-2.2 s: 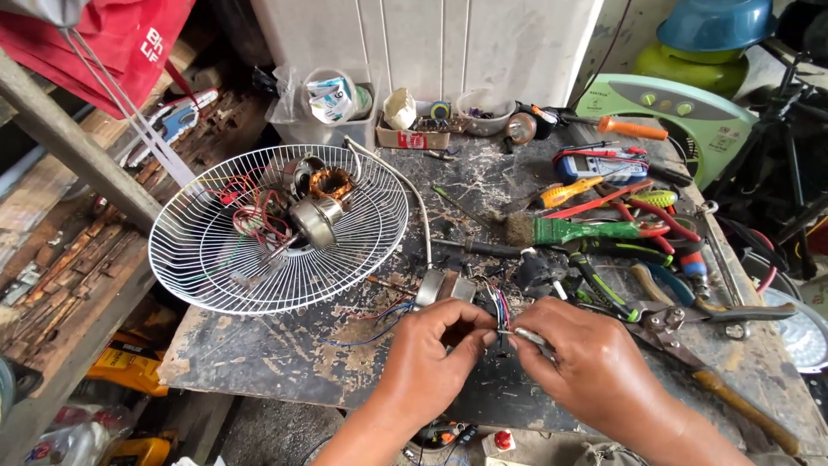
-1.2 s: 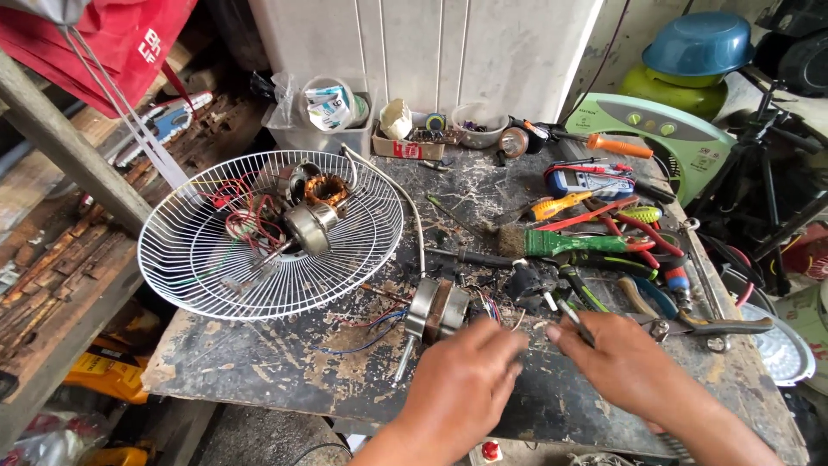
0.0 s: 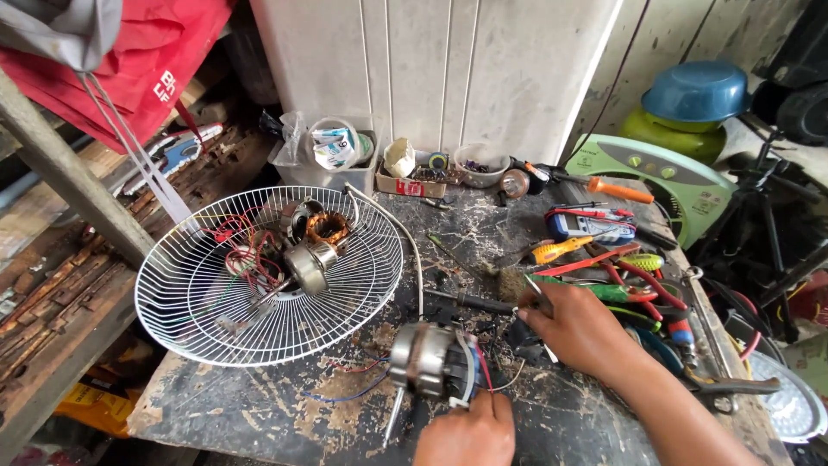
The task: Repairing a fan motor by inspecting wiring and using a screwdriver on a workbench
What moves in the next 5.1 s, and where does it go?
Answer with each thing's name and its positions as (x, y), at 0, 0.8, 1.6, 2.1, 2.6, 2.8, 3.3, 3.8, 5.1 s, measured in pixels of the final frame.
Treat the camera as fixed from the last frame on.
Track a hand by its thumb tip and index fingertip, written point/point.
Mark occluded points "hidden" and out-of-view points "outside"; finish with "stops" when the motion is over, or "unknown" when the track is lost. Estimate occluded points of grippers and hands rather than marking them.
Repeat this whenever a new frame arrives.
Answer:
silver fan motor with colored wires: (430, 361) (395, 356) (395, 348) stops
screwdriver with red and white handle: (540, 295) (493, 278) (478, 285) (476, 284) (598, 354) (627, 374) (606, 341) (501, 245) (492, 306)
left hand: (496, 417)/(490, 418) (458, 426)/(448, 421) (453, 372)/(437, 385) (429, 369)/(434, 362) (483, 373)/(485, 366) (502, 390)/(498, 381) (517, 420)/(509, 417) (506, 405)/(481, 396) (450, 391)/(442, 383)
right hand: (524, 315)/(526, 314) (486, 292)/(485, 294) (473, 313)/(475, 312) (478, 320)/(475, 319) (534, 336)/(533, 328) (550, 380)/(550, 370) (549, 335)/(550, 323) (494, 268)/(501, 266) (496, 316)/(498, 320)

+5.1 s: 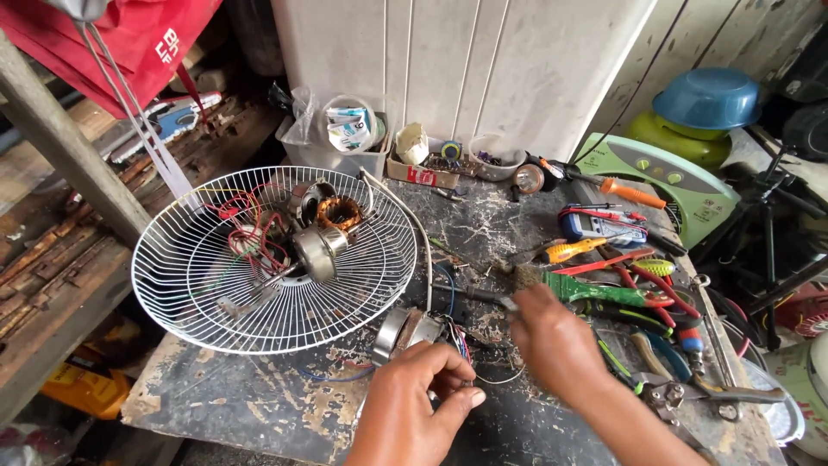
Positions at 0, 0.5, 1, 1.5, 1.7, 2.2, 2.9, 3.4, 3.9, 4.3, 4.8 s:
screwdriver with red and white handle: (510, 306) (617, 379) (611, 432) (577, 445) (591, 455) (588, 454) (589, 460) (567, 456) (593, 446) (582, 450) (605, 442)
short wire piece with dark sleeve: hidden (561, 376) (541, 412) (535, 446) (547, 447) (544, 449) (541, 451) (535, 447) (547, 440) (538, 443) (538, 436)
left hand: (476, 394)/(469, 386) (523, 401)/(516, 385) (542, 422)/(527, 408) (552, 456)/(527, 453) (550, 446)/(530, 447) (547, 451)/(528, 456) (547, 449)/(540, 451) (540, 447)/(541, 440) (546, 446)/(535, 444) (543, 443)/(539, 436) (540, 439)/(537, 429)
right hand: (514, 316)/(515, 320) (564, 368)/(562, 360) (558, 416)/(550, 415) (537, 432)/(535, 439) (535, 455)/(529, 442) (536, 444)/(535, 465) (538, 455)/(539, 458) (541, 449)/(536, 457) (539, 442)/(540, 432) (544, 431)/(544, 446) (545, 442)/(546, 441)

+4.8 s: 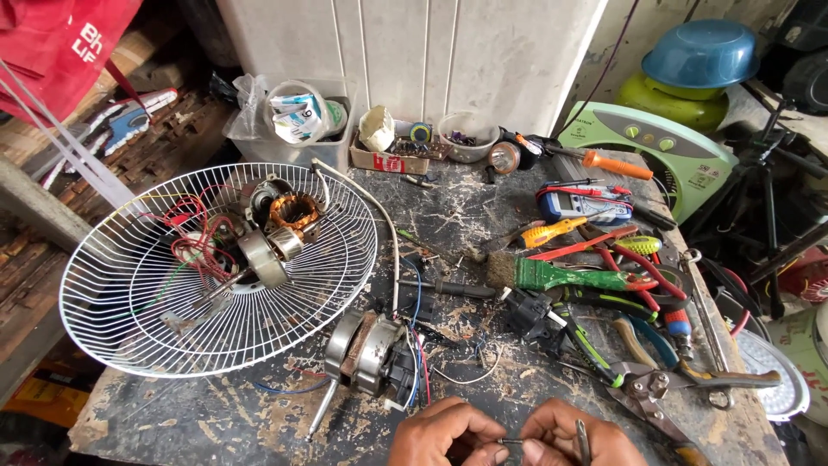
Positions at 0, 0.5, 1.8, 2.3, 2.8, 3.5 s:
screwdriver with red and white handle: (583, 443) (581, 443) hidden (576, 433) (545, 376) (501, 298)
short wire piece with dark sleeve: (510, 441) (515, 441) (521, 446) (519, 437) (449, 393) (341, 325)
left hand: (508, 448)/(505, 437) (513, 444)/(507, 440) (519, 448)/(522, 432) (516, 440)/(505, 444) (519, 449)/(508, 438) (347, 334)/(352, 322)

